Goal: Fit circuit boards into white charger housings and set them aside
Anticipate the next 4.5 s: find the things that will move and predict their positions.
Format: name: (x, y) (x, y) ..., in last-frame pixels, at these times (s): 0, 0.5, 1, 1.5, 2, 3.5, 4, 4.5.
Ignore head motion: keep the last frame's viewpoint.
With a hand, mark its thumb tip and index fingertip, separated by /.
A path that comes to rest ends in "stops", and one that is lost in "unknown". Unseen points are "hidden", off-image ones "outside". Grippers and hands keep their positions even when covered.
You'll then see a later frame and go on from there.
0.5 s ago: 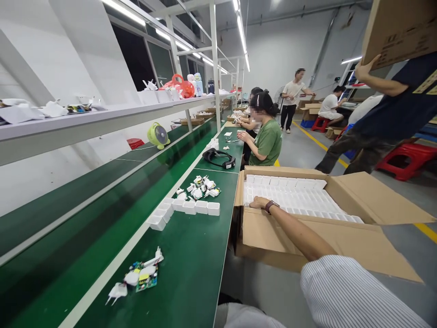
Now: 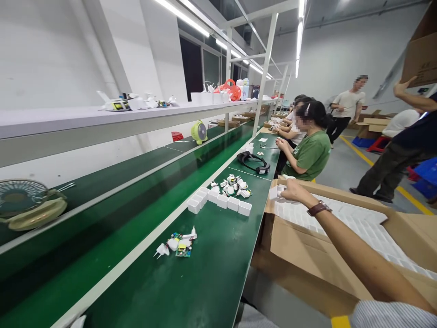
bunch of white charger housings: (277, 192) (222, 250) (221, 240) (206, 218) (203, 214) (205, 209) stops
bunch of white charger housings: hidden hidden hidden hidden hidden (332, 227) (279, 214) (215, 198)
right hand: (280, 193)/(283, 183) (223, 248)/(209, 229) (228, 242)/(230, 236) (214, 219)/(214, 213) (211, 214)/(211, 212) (326, 222)/(331, 220) unknown

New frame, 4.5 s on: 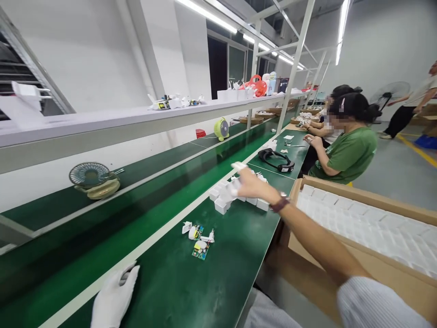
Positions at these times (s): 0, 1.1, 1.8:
bunch of white charger housings: (234, 186) (188, 212) (191, 214)
right hand: (236, 189)/(236, 166) (187, 219)/(183, 200) (192, 218)/(189, 201)

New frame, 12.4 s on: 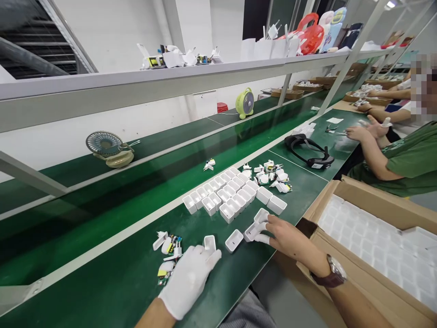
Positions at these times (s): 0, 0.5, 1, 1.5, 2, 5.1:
white charger housing: (210, 243) (228, 241) (242, 229) (246, 226) (250, 218) hidden
white charger housing: (234, 241) (239, 243) (251, 225) (254, 219) (255, 212) hidden
white charger housing: (252, 231) (251, 252) (257, 251) (258, 255) (245, 226) hidden
white charger housing: (262, 217) (255, 226) (258, 219) (260, 212) (260, 205) hidden
left hand: (204, 261)/(219, 256) (234, 253)/(238, 245) (246, 246)/(252, 238) (251, 266)/(257, 246) (249, 238)/(250, 235) unknown
right hand: (265, 235)/(268, 239) (260, 248)/(267, 243) (262, 257)/(262, 234) (270, 230)/(264, 219) (264, 222)/(265, 214) outside

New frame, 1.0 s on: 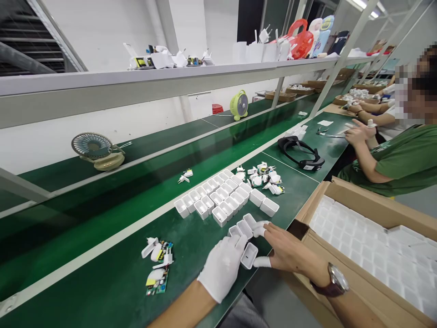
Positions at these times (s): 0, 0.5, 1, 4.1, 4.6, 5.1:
white charger housing: (235, 234) (239, 230) (243, 222) hidden hidden hidden
white charger housing: (244, 230) (247, 223) (248, 216) hidden hidden hidden
white charger housing: (249, 256) (250, 260) (238, 230) hidden hidden hidden
white charger housing: (251, 223) (253, 216) (253, 209) hidden hidden hidden
long row of white charger housings: hidden hidden hidden outside (365, 213) (217, 277)
left hand: (238, 251)/(245, 243) (244, 272)/(250, 251) (242, 243)/(243, 239) unknown
right hand: (255, 263)/(255, 239) (263, 234)/(257, 223) (257, 225)/(258, 218) (424, 226)/(434, 228) (368, 227)/(373, 211) (221, 296)/(223, 264)

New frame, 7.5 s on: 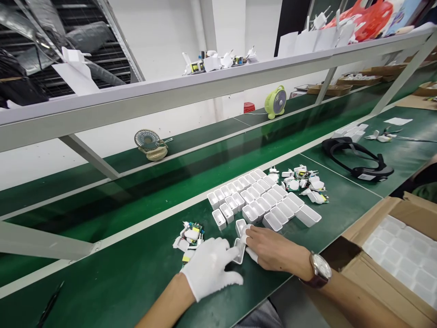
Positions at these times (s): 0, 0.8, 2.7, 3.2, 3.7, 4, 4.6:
long row of white charger housings: (240, 239) (234, 223) hidden (234, 219) stops
small bunch of white charger housings: hidden hidden outside outside (304, 257) (274, 239) (265, 241)
pile of circuit boards with plugs: (189, 240) (189, 240) (189, 240) (189, 240) (189, 240) (189, 240) (193, 249)
left hand: (241, 273)/(234, 259) (240, 235)/(231, 234) (275, 246)/(283, 234) (241, 245)/(239, 235) (237, 245)/(237, 237) (220, 263)/(222, 257) (195, 268)/(180, 237)
right hand: (257, 250)/(252, 251) (273, 259)/(260, 258) outside unknown

